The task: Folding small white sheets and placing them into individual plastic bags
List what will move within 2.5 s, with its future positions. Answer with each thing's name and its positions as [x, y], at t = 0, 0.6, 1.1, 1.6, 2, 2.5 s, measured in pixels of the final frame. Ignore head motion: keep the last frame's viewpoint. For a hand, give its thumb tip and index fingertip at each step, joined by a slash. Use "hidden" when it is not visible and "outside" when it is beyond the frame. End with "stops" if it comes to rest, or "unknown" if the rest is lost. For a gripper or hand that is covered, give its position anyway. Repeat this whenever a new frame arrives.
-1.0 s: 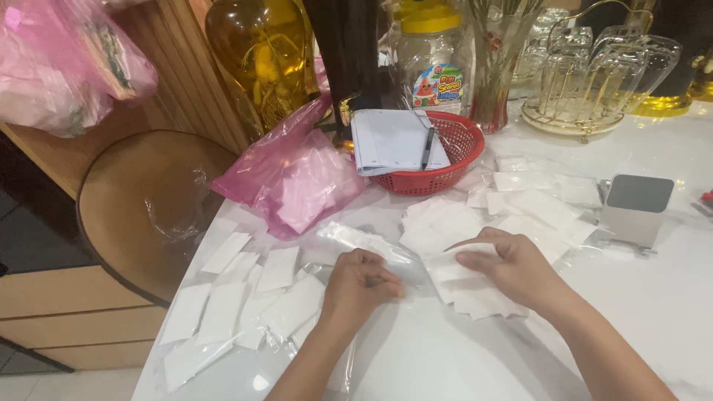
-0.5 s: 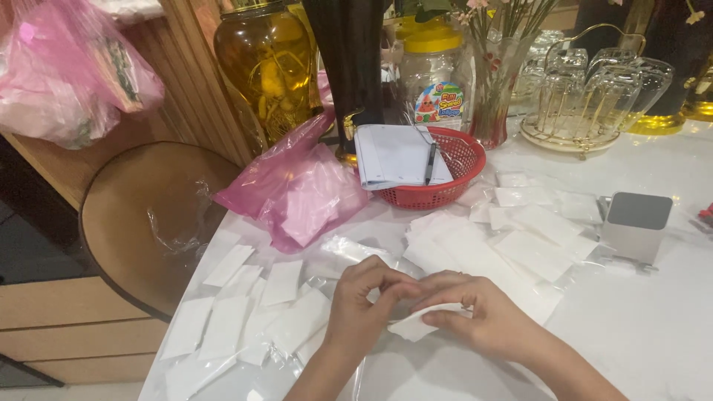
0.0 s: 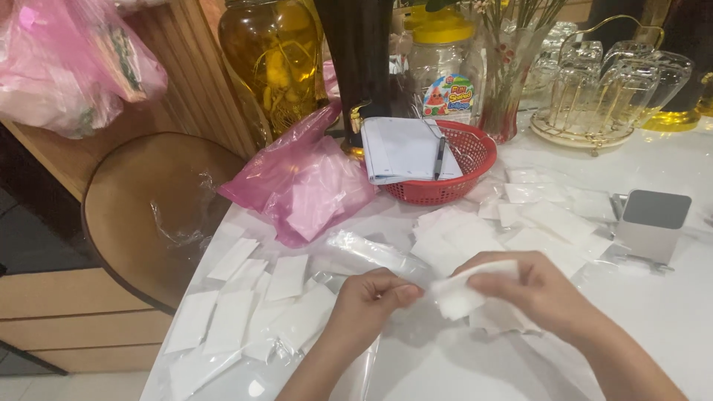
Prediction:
folded white sheet: [474, 285] [479, 266] [475, 266] [471, 271] [467, 281] [468, 288]
small clear plastic bag: [419, 313] [430, 306] [435, 306] stops
left hand: [415, 290]/[419, 294] [423, 301]/[422, 295] [431, 303]/[432, 298] [426, 293]/[432, 297] [415, 280]/[433, 293] [421, 288]/[430, 297]
right hand: [470, 283]/[456, 284] [479, 257]/[470, 262] [449, 274]/[449, 256] [440, 279]/[454, 279] [449, 284]/[446, 286] [449, 294]/[441, 294]

